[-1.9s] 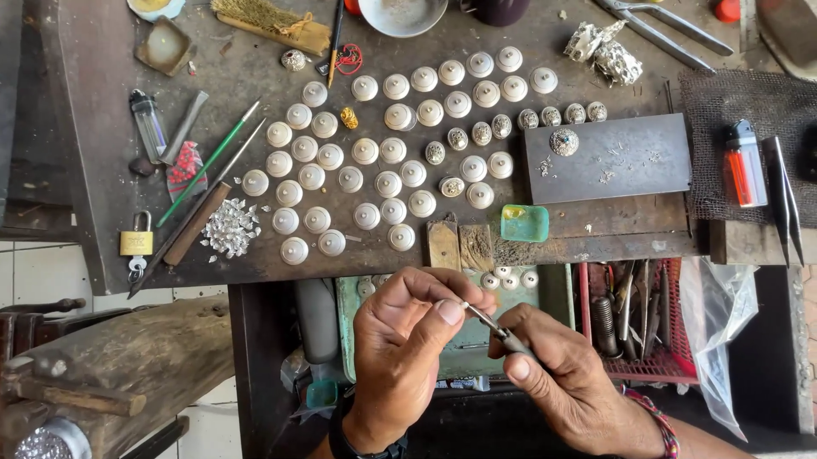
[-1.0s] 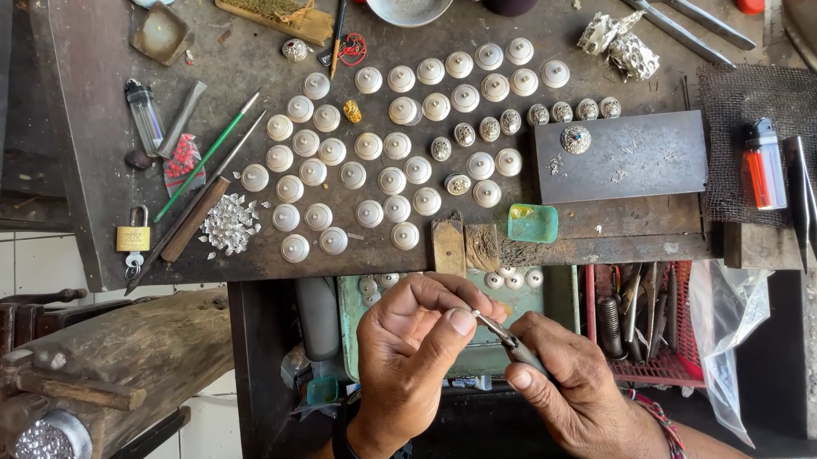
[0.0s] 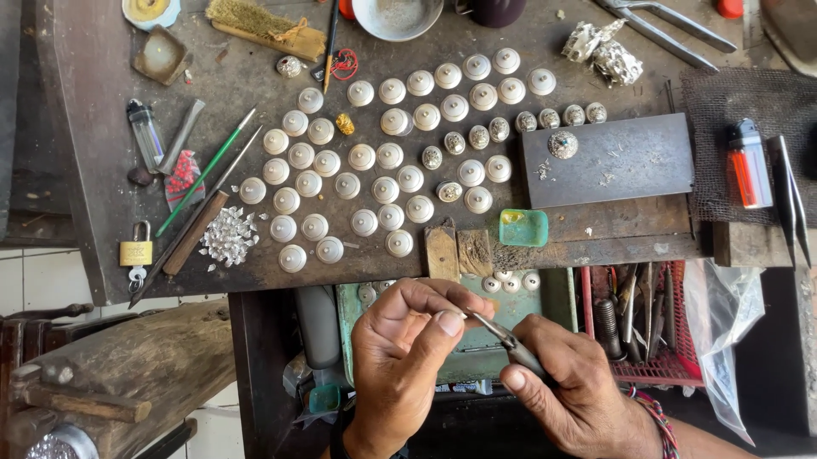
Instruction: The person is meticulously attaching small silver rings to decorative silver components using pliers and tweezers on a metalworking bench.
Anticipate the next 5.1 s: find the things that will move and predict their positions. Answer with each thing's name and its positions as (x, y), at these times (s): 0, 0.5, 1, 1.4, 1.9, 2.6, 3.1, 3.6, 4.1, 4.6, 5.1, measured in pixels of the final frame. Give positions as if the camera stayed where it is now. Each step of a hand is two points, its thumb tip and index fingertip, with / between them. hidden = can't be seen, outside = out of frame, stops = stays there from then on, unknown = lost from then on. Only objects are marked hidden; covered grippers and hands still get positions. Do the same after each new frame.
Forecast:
small metal snips (pliers): (513, 346) (583, 380) (581, 353) (514, 345) (512, 346) (513, 347) (536, 346) (606, 355) (596, 335) (595, 342) (521, 354)
tiny silver piece: (465, 314) (528, 345) (519, 335) (462, 313) (462, 314) (464, 315) (471, 316) (546, 344) (544, 337) (540, 343) (473, 322)
left hand: (455, 317)/(456, 321) (524, 342)/(521, 347) (510, 330)/(510, 337) (453, 309)/(452, 316) (452, 311)/(450, 317) (455, 312)/(451, 318) (465, 313)/(464, 324) (540, 344)/(536, 349) (538, 339)/(536, 339) (533, 344)/(536, 341) (469, 326)/(467, 329)
right hand: (511, 375)/(524, 374) (539, 352)/(596, 379) (539, 360)/(589, 372) (523, 366)/(520, 383) (521, 367)/(526, 380) (520, 369)/(531, 379) (522, 371)/(557, 375) (558, 352)/(603, 371) (551, 334)/(591, 361) (549, 345)/(592, 367) (531, 379)/(522, 392)

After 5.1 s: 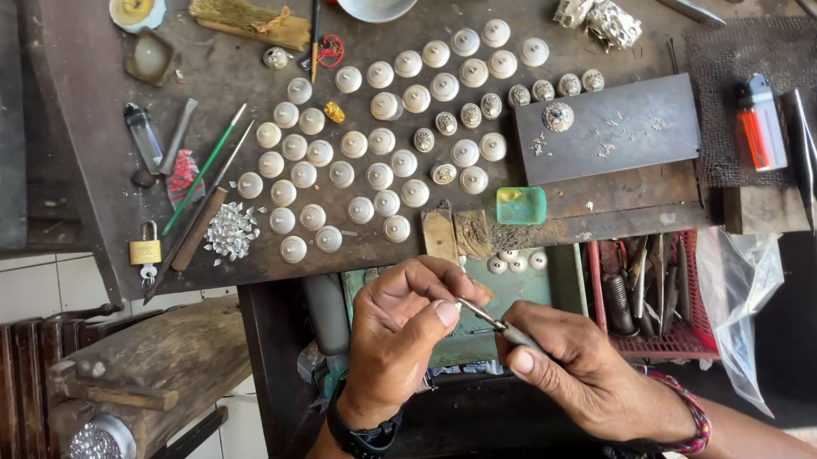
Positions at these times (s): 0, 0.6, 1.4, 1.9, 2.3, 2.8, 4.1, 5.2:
small metal snips (pliers): (511, 333) (508, 332) (507, 335) (547, 336) (581, 358) (567, 330) (507, 336) (588, 336)
tiny silver piece: (458, 303) (454, 301) (454, 301) (460, 311) (528, 332) (501, 316) (456, 303) (529, 328)
left hand: (454, 307)/(452, 311) (449, 303)/(446, 310) (449, 303)/(446, 311) (458, 311)/(457, 317) (519, 331)/(518, 338) (493, 316)/(496, 321) (452, 305)/(450, 309) (520, 326)/(523, 333)
right hand: (519, 357)/(514, 371) (511, 355)/(509, 367) (510, 358)/(530, 366) (519, 355)/(558, 364) (541, 345)/(608, 367) (533, 346)/(566, 348) (507, 358)/(528, 365) (543, 331)/(583, 349)

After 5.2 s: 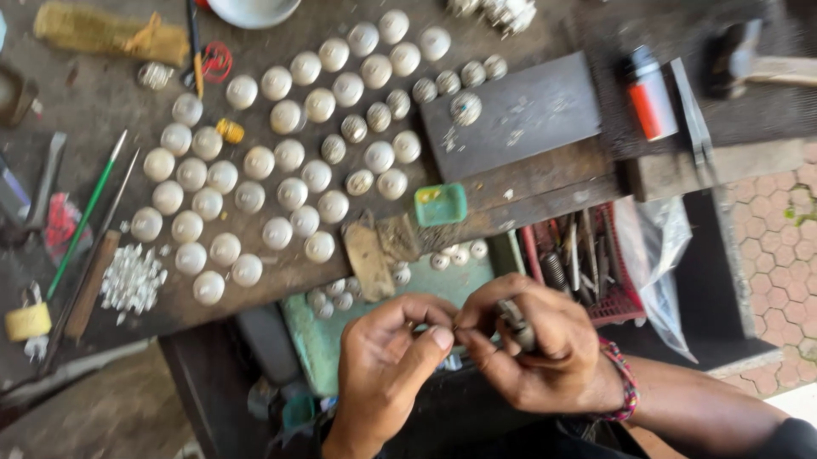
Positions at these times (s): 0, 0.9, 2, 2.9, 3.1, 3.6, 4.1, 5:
small metal snips (pliers): (516, 325) (530, 194) (456, 348) (739, 91) (743, 88) (743, 88) hidden hidden
metal tweezers: (693, 125) (693, 125) (693, 125) (693, 125) (701, 127) (591, 265) (437, 283) (419, 248)
tiny silver piece: (454, 330) (472, 321) hidden hidden hidden (344, 311) (323, 307) (317, 265)
left hand: (446, 329)/(453, 335) (460, 316)/(461, 312) (448, 317)/(430, 313) (368, 316)/(357, 311) (369, 315)/(357, 310) (341, 322)/(327, 318) (322, 316)/(306, 313) (280, 292)/(280, 296)
right hand: (465, 332)/(507, 343) (538, 181)/(558, 200) (477, 363)/(487, 357) (750, 131)/(765, 120) (710, 158)/(727, 126) (506, 275)/(521, 253) (376, 307)/(382, 291) (353, 265)/(361, 251)

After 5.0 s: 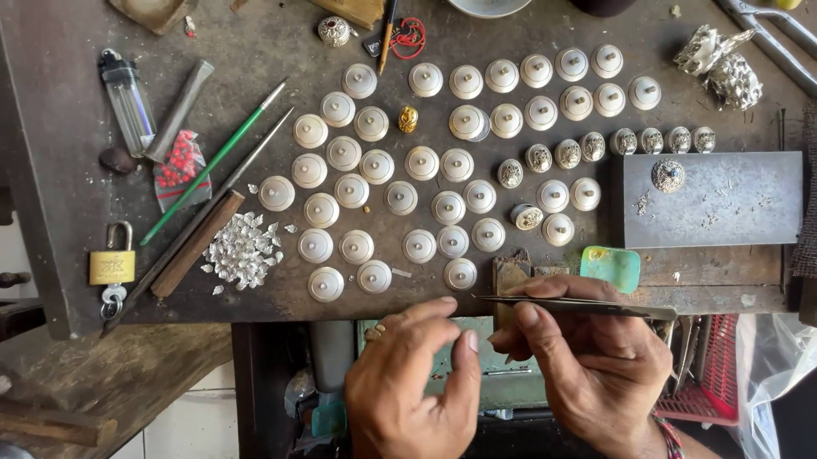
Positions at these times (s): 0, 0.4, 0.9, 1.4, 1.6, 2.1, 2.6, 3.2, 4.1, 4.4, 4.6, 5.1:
metal tweezers: (577, 305) (557, 296) (561, 291) (562, 296) (560, 297) (563, 296) (565, 296) (565, 297) (563, 301) (560, 302) (554, 305) (463, 300)
tiny silver piece: (475, 296) (462, 287) (465, 280) (465, 282) (466, 282) (467, 282) (470, 280) (469, 280) hidden hidden hidden hidden
left hand: (467, 330)/(459, 331) (472, 339)/(463, 353) (463, 340)/(463, 360) (471, 340)/(459, 365) (470, 341)/(458, 366) (472, 340)/(459, 365) (471, 339)/(460, 367) (472, 342)/(462, 365) (463, 353)/(459, 377) (459, 354)/(458, 378) (457, 361)/(451, 383) (316, 363)/(316, 382)
right hand: (525, 311)/(535, 297) (509, 302)/(516, 287) (513, 296)/(519, 277) (512, 304)/(519, 284) (509, 301)/(518, 282) (511, 304)/(517, 285) (513, 300)/(518, 284) (510, 302)/(518, 284) (513, 304)/(518, 291) (509, 307)/(516, 291) (511, 308)/(518, 292) (426, 313)/(433, 295)

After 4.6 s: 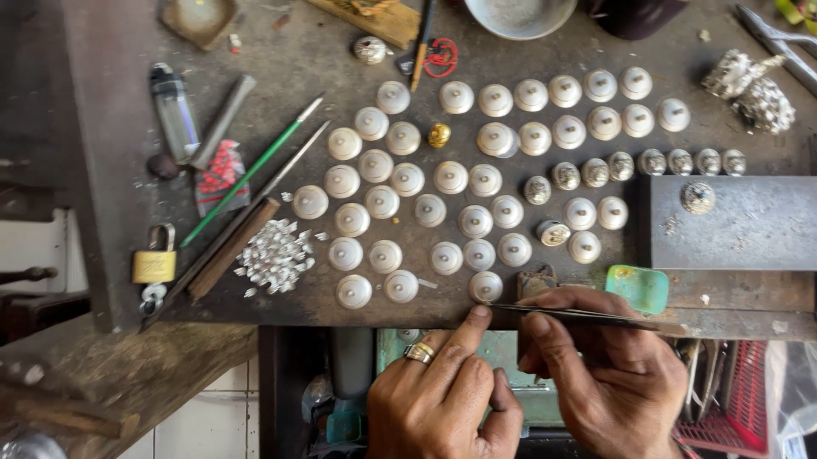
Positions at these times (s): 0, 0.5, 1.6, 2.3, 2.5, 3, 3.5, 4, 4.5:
metal tweezers: (582, 316) (504, 305) (479, 298) (478, 304) (474, 306) (476, 303) (475, 300) (477, 298) (646, 311)
left hand: (484, 368)/(477, 389) (346, 363)/(345, 382) (384, 371)/(375, 382) (383, 372)/(374, 382) (383, 378)/(374, 383) (379, 376)/(374, 391) (383, 379)/(380, 383) (391, 382)/(383, 385) (428, 382)/(412, 414)
right hand: (537, 318)/(544, 302) (452, 319)/(459, 302) (433, 300)/(437, 285) (430, 306)/(434, 291) (426, 308)/(432, 291) (429, 308)/(435, 287) (430, 305)/(433, 287) (433, 304)/(435, 292) (571, 309)/(581, 298)

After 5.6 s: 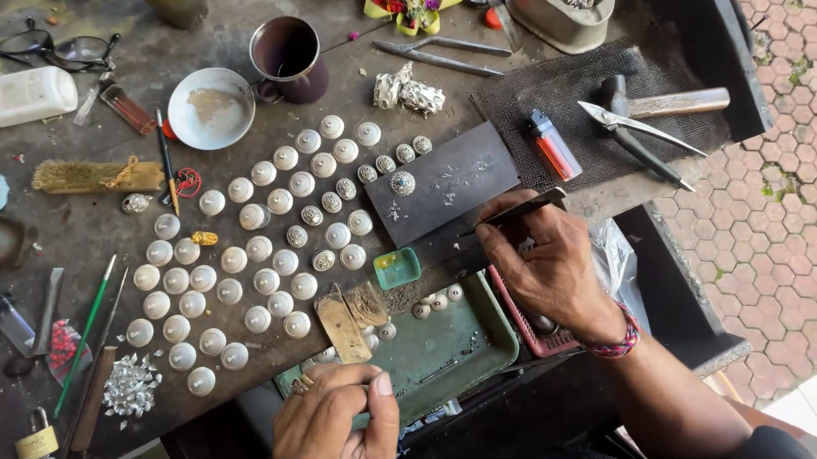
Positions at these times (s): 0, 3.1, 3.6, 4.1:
small metal snips (pliers): (628, 133) hidden (420, 374) (422, 375)
metal tweezers: (514, 212) hidden (505, 190) (505, 190)
tiny silver piece: hidden hidden (347, 392) (370, 388)
left hand: (377, 371)/(375, 397) (71, 402)/(86, 383) (334, 395)/(312, 397) (356, 391)/(351, 387)

